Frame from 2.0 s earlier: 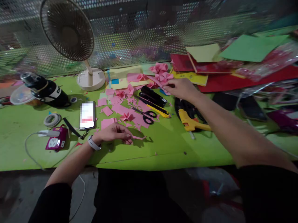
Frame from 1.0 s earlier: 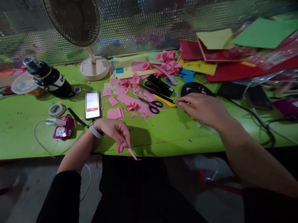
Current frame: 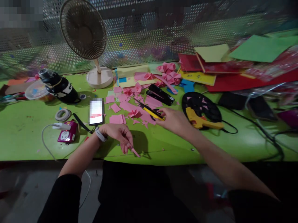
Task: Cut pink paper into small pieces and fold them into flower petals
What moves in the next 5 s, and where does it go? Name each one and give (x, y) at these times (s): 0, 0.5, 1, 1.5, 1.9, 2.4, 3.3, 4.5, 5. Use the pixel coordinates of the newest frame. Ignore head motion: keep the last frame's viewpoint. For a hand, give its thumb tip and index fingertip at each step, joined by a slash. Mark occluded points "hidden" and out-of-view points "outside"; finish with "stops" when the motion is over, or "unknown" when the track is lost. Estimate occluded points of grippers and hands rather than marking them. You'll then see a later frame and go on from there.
thin pink paper strip: (136, 152) (136, 152) (136, 151) (136, 151) (136, 152) (138, 151) (135, 146) (138, 146) (139, 146)
yellow utility knife: (150, 112) (149, 118) stops
black stapler: (161, 95) (160, 92) (151, 100) (151, 101) (156, 98) (158, 101) stops
left hand: (130, 147)/(133, 150) (131, 147)/(132, 150) (131, 146)/(132, 149) (131, 146)/(133, 149) (131, 147)/(133, 149) (131, 146)/(134, 149) (131, 141)/(133, 144) (132, 141)/(136, 144) (132, 141)/(135, 144)
right hand: (155, 119)/(157, 113) (161, 96)/(165, 91) (155, 105)/(156, 103) (155, 107)/(156, 104) (159, 103)/(161, 102) (140, 90)/(137, 87) (194, 78)/(191, 78) (166, 78)/(167, 76) (151, 89)/(150, 84)

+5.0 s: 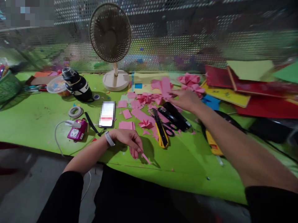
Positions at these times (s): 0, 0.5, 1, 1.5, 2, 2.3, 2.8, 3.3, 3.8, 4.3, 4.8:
thin pink paper strip: (146, 158) (145, 155) (152, 136) (151, 140) (153, 147) stops
left hand: (140, 153)/(142, 156) (140, 150)/(142, 152) (149, 135)/(145, 137) (148, 139)/(141, 141) (145, 124)/(143, 127) (124, 106)/(125, 108) (125, 114)/(125, 116) (112, 99)/(111, 101) (120, 108)/(118, 104) (132, 106)/(129, 101) (140, 115)/(134, 110)
right hand: (168, 99)/(167, 93) (222, 93)/(220, 91) (213, 95)/(211, 93) (197, 106)/(195, 102) (168, 123)/(164, 119) (156, 128)/(154, 124) (154, 132)/(149, 130) (165, 120)/(164, 118) (159, 124)/(156, 123) stops

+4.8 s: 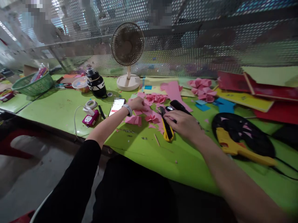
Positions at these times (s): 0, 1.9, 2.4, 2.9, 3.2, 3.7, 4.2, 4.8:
thin pink paper strip: (157, 140) (157, 140) (157, 140) (157, 140) (157, 140) (161, 127) (165, 113) (161, 113)
wide pink paper strip: (149, 111) (132, 89) (133, 92) (137, 89) (150, 100) (144, 104) stops
left hand: (148, 111)/(143, 107) (128, 86)/(125, 90) (129, 88)/(126, 91) (136, 87)/(135, 89) (142, 93)/(141, 96) (140, 93)/(135, 86) (162, 117)/(164, 117) (160, 121)/(160, 123)
right hand: (166, 117)/(162, 117) (150, 110)/(152, 108) (151, 106)/(151, 106) (166, 108)/(164, 100) (162, 124)/(157, 119) (158, 137)/(158, 140) (164, 111)/(167, 114) (155, 117)/(157, 117)

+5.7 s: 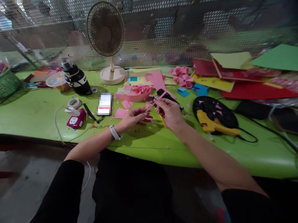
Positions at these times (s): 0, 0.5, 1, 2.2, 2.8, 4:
thin pink paper strip: (156, 100) (143, 102) (147, 101) (150, 106) stops
left hand: (148, 113)/(149, 112) (142, 107)/(144, 107) (145, 109)/(147, 108) (148, 113)/(148, 111) (146, 111)/(141, 113) (146, 112)/(142, 112)
right hand: (154, 101)/(156, 105) (163, 95)/(161, 88) (147, 108)/(149, 110) (146, 113)/(147, 114) (143, 114)/(144, 113) (145, 112)/(144, 112)

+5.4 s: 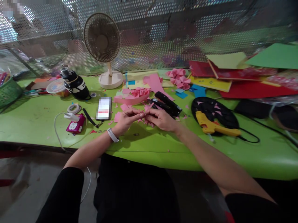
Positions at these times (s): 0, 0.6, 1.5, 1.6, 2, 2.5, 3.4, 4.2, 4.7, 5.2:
thin pink paper strip: (148, 109) (147, 108) (144, 109) (144, 103) (147, 110) (144, 117) (148, 106) (144, 107) (145, 109) (144, 111)
left hand: (144, 116)/(142, 114) (142, 114)/(141, 112) (141, 112)/(140, 110) (138, 109)/(138, 107) (142, 113)/(141, 114) (144, 117)/(142, 118) (144, 114)/(146, 113) (142, 111)/(142, 111) (144, 114)/(144, 112) (144, 114)/(143, 113)
right hand: (142, 117)/(142, 119) (142, 115)/(140, 116) (141, 120)/(142, 118) (142, 120)/(143, 119) (158, 112)/(160, 111) (146, 123)/(148, 123) (148, 109)/(150, 106) (148, 110)/(146, 109) (145, 113)/(141, 113) (145, 114)/(142, 115)

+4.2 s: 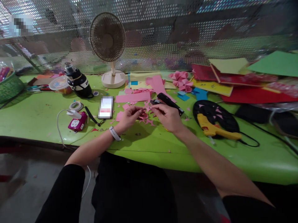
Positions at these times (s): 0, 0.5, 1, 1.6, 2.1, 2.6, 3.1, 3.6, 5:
right hand: (151, 110)/(148, 109) (148, 113)/(143, 113) (147, 114)/(144, 115) (146, 116)/(142, 118) (145, 115)/(144, 116) (145, 115)/(144, 116) (145, 116)/(144, 117) (146, 116)/(144, 117) (147, 115)/(146, 119)

